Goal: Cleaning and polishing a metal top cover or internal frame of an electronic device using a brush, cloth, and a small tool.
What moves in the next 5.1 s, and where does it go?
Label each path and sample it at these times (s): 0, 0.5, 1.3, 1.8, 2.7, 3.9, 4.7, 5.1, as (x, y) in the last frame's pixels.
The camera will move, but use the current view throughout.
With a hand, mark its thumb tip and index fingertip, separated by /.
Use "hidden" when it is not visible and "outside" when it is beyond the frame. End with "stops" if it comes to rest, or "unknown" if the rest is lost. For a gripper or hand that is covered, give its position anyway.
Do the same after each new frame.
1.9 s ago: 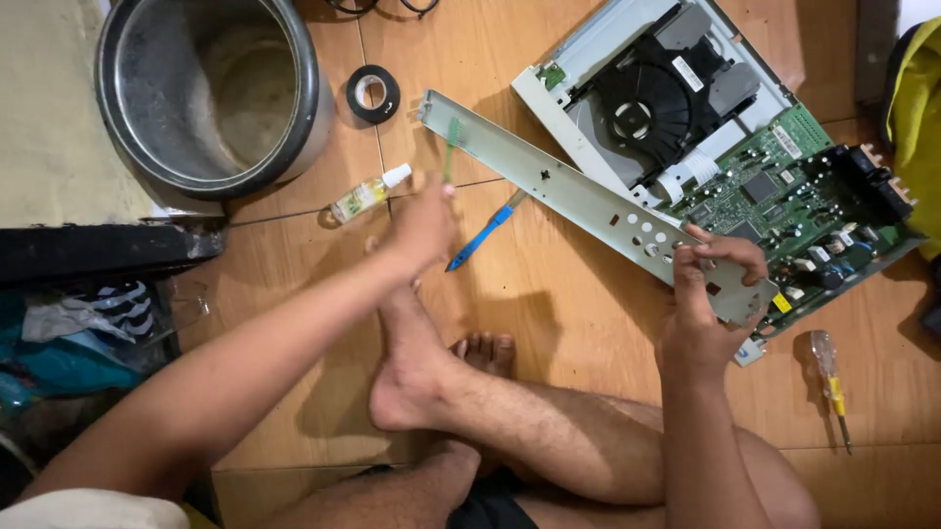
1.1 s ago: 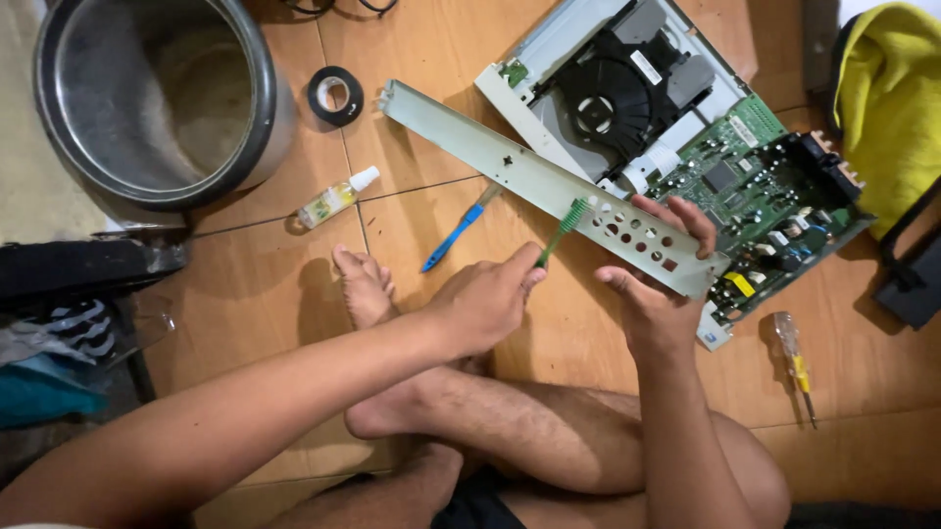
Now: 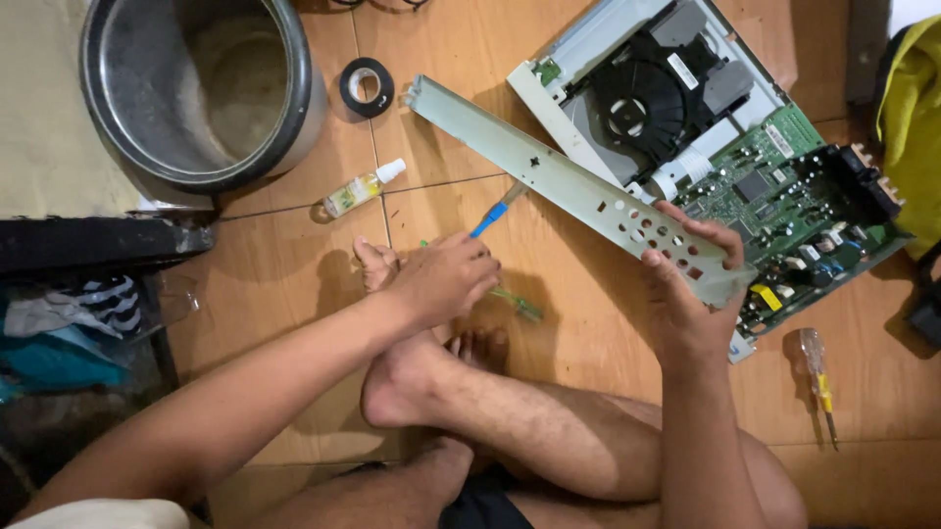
long perforated metal panel: (576, 188) (579, 190) (584, 188) (581, 180) (567, 181) (576, 176) (587, 172) (589, 172)
small blue brush: (487, 220) (467, 211) (418, 106) (534, 208) (606, 280) (460, 132) (448, 114) (403, 89)
left hand: (494, 282)/(488, 273) (449, 230)/(457, 211) (419, 108)/(412, 109) (536, 220)/(539, 215) (601, 288)/(592, 295) (460, 142)/(458, 139) (440, 120)/(440, 119) (396, 106)/(404, 96)
right hand: (647, 252)/(687, 229) (648, 258)/(688, 253) (656, 275)/(688, 269) (640, 265)/(679, 270) (611, 281)/(655, 240) (625, 261)/(674, 217) (650, 267)/(703, 213) (663, 263)/(713, 216)

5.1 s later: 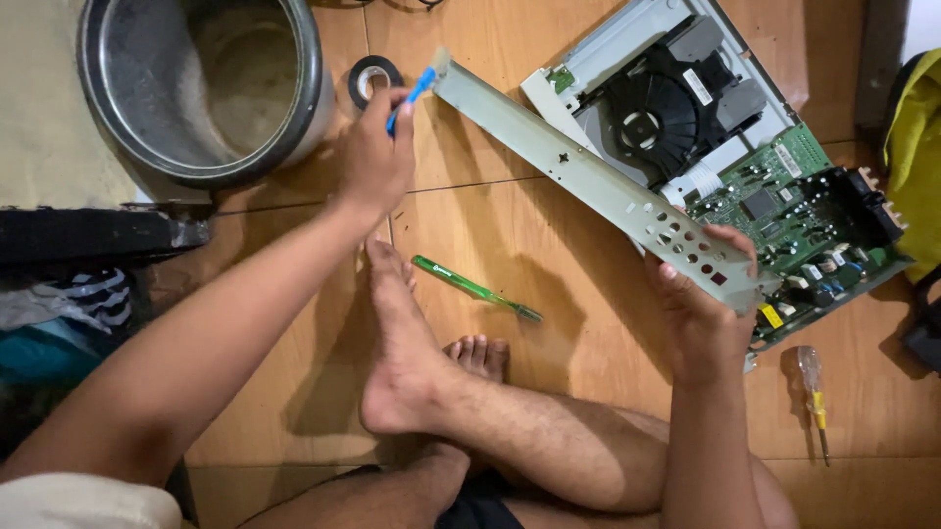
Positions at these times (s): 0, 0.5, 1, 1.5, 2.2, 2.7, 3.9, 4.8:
long perforated metal panel: (597, 185) (630, 141) (604, 163) (591, 202) (568, 249) (573, 264) (545, 230) (524, 208)
small blue brush: (415, 93) (454, 205) (482, 204) (467, 206) (440, 210) stops
yellow cloth with dark trim: (915, 147) (915, 147) (915, 147) (915, 147) outside outside (548, 470) (533, 334)
left hand: (405, 109)/(413, 99) (433, 231)/(445, 198) (466, 232)/(472, 203) (499, 158)/(508, 161) (511, 207)/(506, 222) (570, 271)/(557, 221) (571, 376)/(620, 360) (532, 305)/(552, 242)
right hand: (667, 279)/(718, 235) (724, 272)/(773, 229) (704, 271)/(762, 238) (752, 340)/(794, 244) outside (864, 325)/(865, 310) (600, 348)/(610, 309) (574, 338)/(614, 298)

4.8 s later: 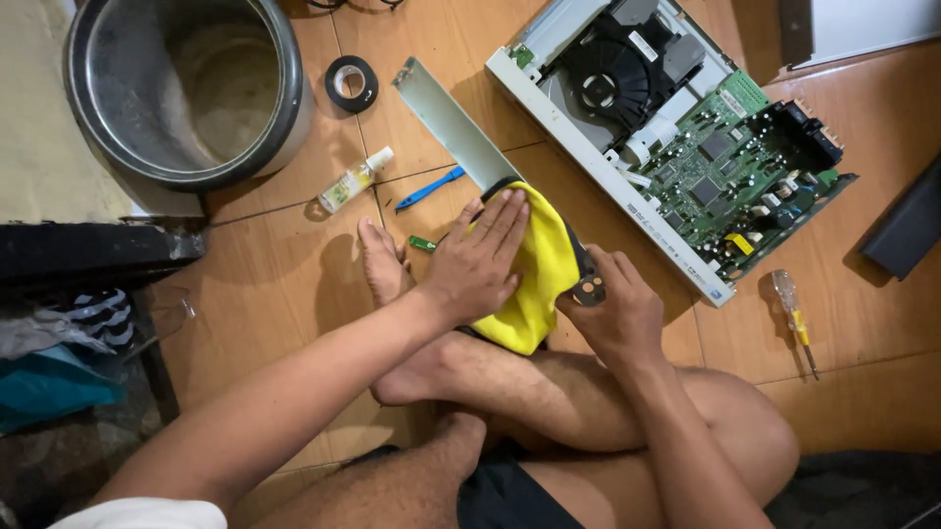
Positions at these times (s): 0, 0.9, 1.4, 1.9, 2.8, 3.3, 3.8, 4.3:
long perforated metal panel: (497, 179) (539, 213) (548, 211) (548, 209) (568, 187) (543, 175) (534, 163) (527, 161)
yellow cloth with dark trim: (526, 267) (463, 218) (452, 214) (450, 208) (490, 192) (466, 172) (464, 175) (474, 182)
left hand: (517, 270)/(527, 204) (425, 147)/(435, 129) (446, 183)/(453, 140) (470, 193)/(463, 132) (509, 219)/(539, 127) (461, 159)/(464, 87) (523, 209)/(539, 186) (551, 226)/(549, 217)
right hand: (559, 293)/(589, 249) (596, 292)/(618, 256) (611, 292)/(632, 252) (609, 291)/(629, 253) (602, 258)/(633, 226) (593, 261)/(629, 231) (589, 258)/(624, 225) (575, 261)/(606, 227)

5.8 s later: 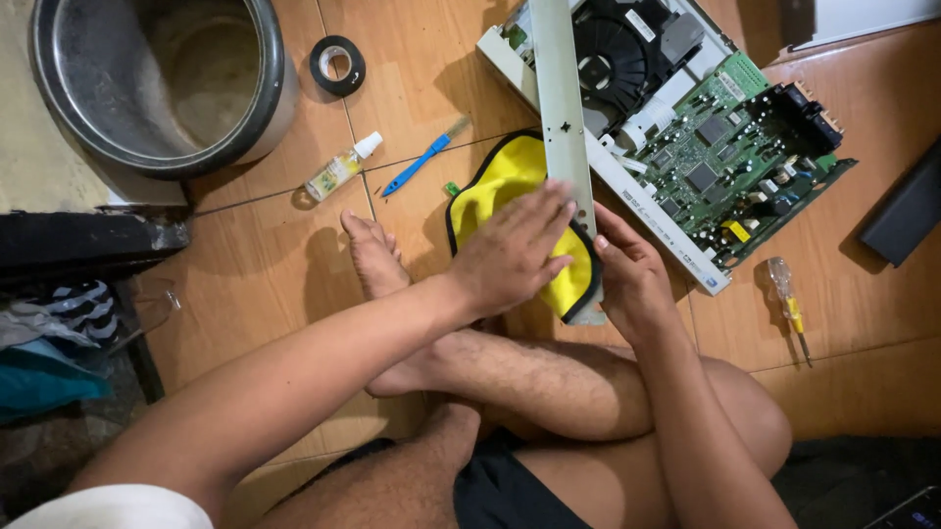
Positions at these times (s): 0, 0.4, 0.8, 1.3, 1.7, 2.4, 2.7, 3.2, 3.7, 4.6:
long perforated metal panel: (565, 129) (576, 126) (545, 121) (572, 122) (586, 113) (543, 125) (568, 116) (540, 135) (548, 126) (575, 119)
yellow cloth with dark trim: (518, 217) (520, 212) (523, 192) (525, 210) (534, 241) (536, 245) (484, 129) (461, 112) (442, 77) outside
left hand: (577, 258)/(574, 202) (569, 230)/(550, 232) (578, 167)/(560, 130) (573, 259)/(602, 235) (597, 320)/(590, 327) (549, 203)/(563, 205) (433, 49)/(439, 28) (455, 20)/outside outside (495, 130)/(477, 82)
right hand: (601, 244)/(594, 204) (600, 248)/(598, 203) (592, 255)/(589, 212) (616, 254)/(604, 242) (626, 237)/(622, 196) (605, 240)/(596, 201) (625, 231)/(613, 189) (611, 249)/(595, 207) (596, 257)/(596, 196) (629, 253)/(639, 194)

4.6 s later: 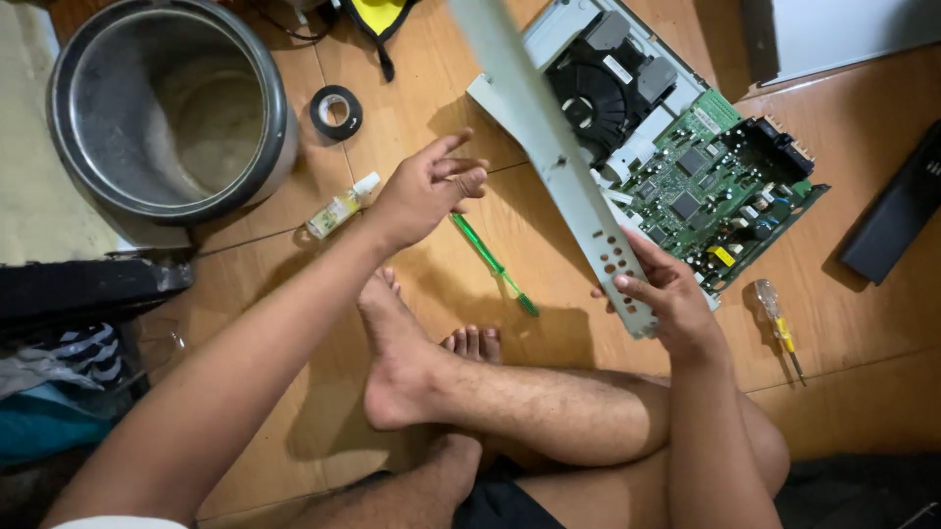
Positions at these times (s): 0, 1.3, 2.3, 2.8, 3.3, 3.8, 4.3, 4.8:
long perforated metal panel: (560, 162) (542, 241) (532, 256) (530, 291) (547, 302) (538, 309) (536, 281) (529, 272)
green toothbrush: (494, 264) (494, 264) (494, 264) (494, 264) (494, 264) (506, 249) (513, 205) (513, 205)
small clear spray bottle: (341, 206) (341, 206) (341, 206) (341, 206) (341, 206) (341, 206) (347, 209) (408, 222)
left hand: (484, 176)/(467, 132) (407, 214)/(426, 201) (415, 237)/(419, 234) (438, 253)/(436, 252) (373, 209)/(369, 174) (476, 228)/(477, 220) (363, 214)/(349, 172) (429, 224)/(427, 184)
right hand: (618, 286)/(625, 229) (703, 269)/(741, 243) (663, 265)/(695, 242) (558, 299)/(555, 288) (574, 302)/(572, 302) (561, 310)/(556, 302) (562, 291)/(557, 282) (549, 315)/(550, 262)

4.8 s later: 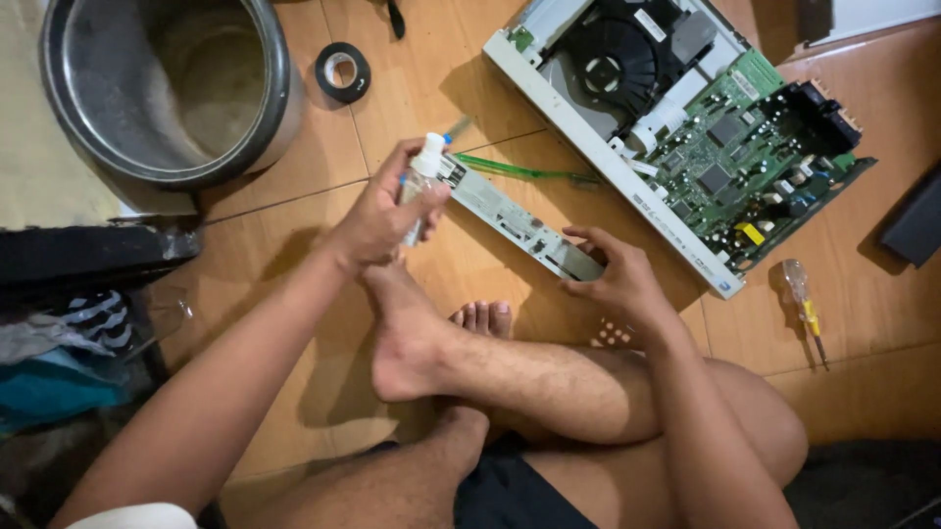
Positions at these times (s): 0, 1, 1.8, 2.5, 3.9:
long perforated metal panel: (541, 244) (533, 222) stops
small clear spray bottle: (419, 188) (495, 218) (521, 236) (555, 266) (439, 194)
left hand: (441, 191)/(440, 147) (483, 227)/(515, 186) (504, 241)/(552, 211) (553, 268)/(598, 241) (433, 204)/(464, 152)
right hand: (561, 289)/(565, 234) (585, 281)/(606, 230) (749, 253)/(731, 267) (768, 257)/(740, 268) (775, 260)/(756, 263)

